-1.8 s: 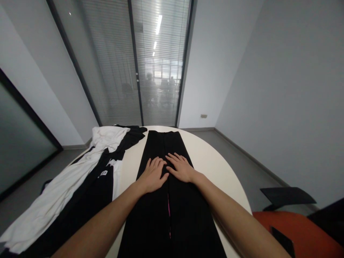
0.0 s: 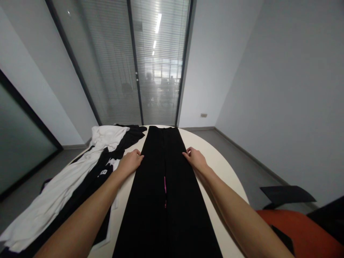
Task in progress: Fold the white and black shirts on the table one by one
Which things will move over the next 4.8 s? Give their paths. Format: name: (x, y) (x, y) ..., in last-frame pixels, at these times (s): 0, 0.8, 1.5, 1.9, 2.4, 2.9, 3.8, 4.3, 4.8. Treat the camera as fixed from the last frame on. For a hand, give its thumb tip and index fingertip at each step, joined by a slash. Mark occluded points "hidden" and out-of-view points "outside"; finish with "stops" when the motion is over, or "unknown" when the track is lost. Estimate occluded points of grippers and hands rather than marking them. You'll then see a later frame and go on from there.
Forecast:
black trousers: (165, 183) (165, 184) (165, 184) (165, 184) (165, 183) (165, 181) (165, 161) stops
left hand: (142, 156)/(139, 157) (130, 196)/(141, 192) (144, 184)/(148, 176) (145, 185)/(148, 176) (144, 185)/(148, 176) (145, 185)/(148, 176) (156, 194)/(162, 169) (148, 198)/(158, 174) (151, 156)/(153, 156)
right hand: (183, 153)/(187, 153) (200, 193)/(190, 185) (173, 251)/(162, 245) (172, 256)/(164, 248) (167, 253)/(164, 250) (164, 235)/(163, 232) (169, 164)/(172, 163) (173, 197)/(168, 173) (182, 154)/(175, 154)

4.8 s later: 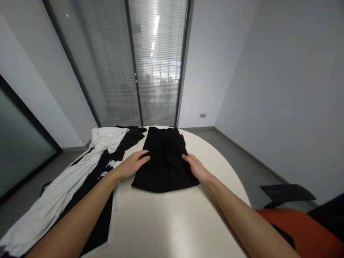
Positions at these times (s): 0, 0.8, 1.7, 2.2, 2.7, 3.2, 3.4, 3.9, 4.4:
black trousers: (165, 161) (165, 160) (165, 172) (165, 172) (166, 168) (166, 169) (166, 170) (165, 171) (165, 195)
left hand: (151, 157)/(153, 157) (146, 169)/(137, 154) (142, 157)/(139, 154) (142, 160)/(142, 157) (146, 149)/(143, 145) (144, 164)/(143, 154) (146, 164)/(142, 159) (147, 180)/(143, 165) (137, 190)/(136, 176)
right hand: (181, 154)/(175, 154) (184, 168)/(184, 153) (189, 160)/(187, 154) (183, 155)/(185, 151) (182, 150)/(185, 142) (183, 158)/(182, 150) (184, 159)/(187, 150) (187, 178)/(191, 178) (192, 188)/(202, 194)

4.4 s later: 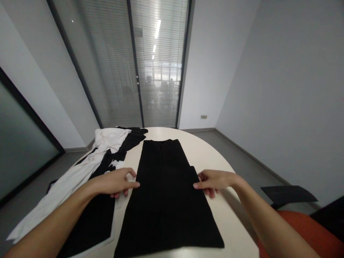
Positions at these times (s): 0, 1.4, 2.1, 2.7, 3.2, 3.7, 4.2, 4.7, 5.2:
black trousers: (167, 195) (165, 187) (165, 183) (166, 193) (165, 189) (163, 182) (164, 174) stops
left hand: (140, 189)/(138, 176) (152, 151)/(150, 147) (147, 161)/(141, 161) (145, 173)/(141, 167) (147, 151)/(142, 152) (148, 153)/(144, 149) (147, 144)/(143, 141) (144, 149)/(141, 143) (145, 152)/(145, 147)
right hand: (193, 188)/(203, 194) (171, 155)/(169, 151) (180, 160)/(184, 157) (183, 168)/(191, 169) (181, 151)/(181, 150) (179, 153)/(180, 145) (180, 147)/(178, 142) (180, 146)/(178, 137) (180, 152)/(183, 147)

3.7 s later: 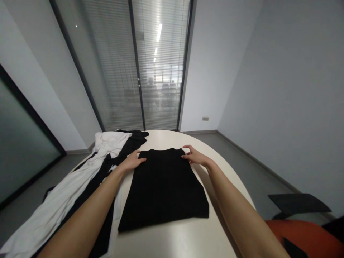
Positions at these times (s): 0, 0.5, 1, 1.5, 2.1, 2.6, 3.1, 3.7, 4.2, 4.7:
black trousers: (164, 188) (165, 180) (164, 179) (164, 180) (164, 180) (165, 178) (165, 188) (166, 193) stops
left hand: (148, 158)/(144, 153) (148, 148)/(143, 145) (144, 153)/(142, 147) (145, 157)/(145, 151) (137, 195)/(137, 172) (137, 200)/(141, 171) (130, 226)/(146, 203) (128, 228)/(146, 206) (139, 195)/(144, 189) (149, 221)/(162, 190)
right hand: (181, 158)/(182, 149) (182, 151)/(179, 146) (182, 150)/(180, 140) (181, 156)/(185, 152) (197, 186)/(200, 184) (203, 186)/(195, 177) (215, 209)/(207, 198) (205, 204)/(188, 191) (204, 198)/(199, 202) (181, 218)/(173, 205)

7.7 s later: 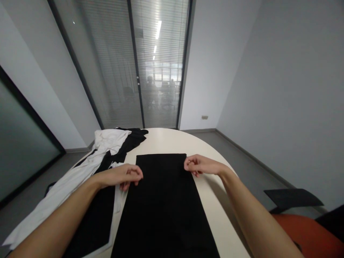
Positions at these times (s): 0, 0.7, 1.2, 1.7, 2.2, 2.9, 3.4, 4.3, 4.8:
black trousers: (163, 206) (163, 199) (164, 201) (167, 188) (167, 176) (167, 173) (166, 169) stops
left hand: (140, 179)/(141, 179) (142, 151)/(142, 149) (149, 169)/(145, 155) (145, 166)/(141, 157) (146, 163)/(145, 156) (154, 215)/(156, 202) (152, 196)/(158, 194) (147, 188)/(152, 184) (142, 163)/(146, 158)
right hand: (185, 168)/(184, 170) (187, 147)/(186, 147) (182, 157)/(187, 160) (183, 161)/(191, 164) (185, 158)/(189, 155) (183, 208)/(178, 194) (182, 211)/(176, 194) (195, 185)/(193, 182) (194, 163)/(191, 163)

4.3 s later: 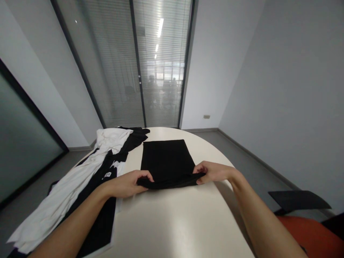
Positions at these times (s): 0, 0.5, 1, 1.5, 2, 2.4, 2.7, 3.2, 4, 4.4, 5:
black trousers: (168, 166) (168, 167) (167, 165) (166, 163) (165, 157) (165, 161) (164, 163) (166, 166) (169, 175) stops
left hand: (149, 188)/(154, 183) (144, 162)/(148, 157) (149, 158)/(148, 151) (148, 160)/(143, 151) (147, 157)/(142, 148) (147, 166)/(141, 157) (148, 171)/(143, 163) (146, 169)/(142, 164) (145, 160)/(140, 158) (158, 168)/(158, 158) (156, 165)/(155, 159)
right hand: (199, 186)/(196, 183) (197, 163)/(194, 163) (187, 152)/(185, 146) (185, 153)/(187, 147) (187, 154)/(188, 143) (188, 163)/(188, 143) (186, 161)/(182, 153) (187, 160)/(185, 157) (189, 157)/(190, 158) (176, 165)/(172, 156) (176, 162)/(176, 159)

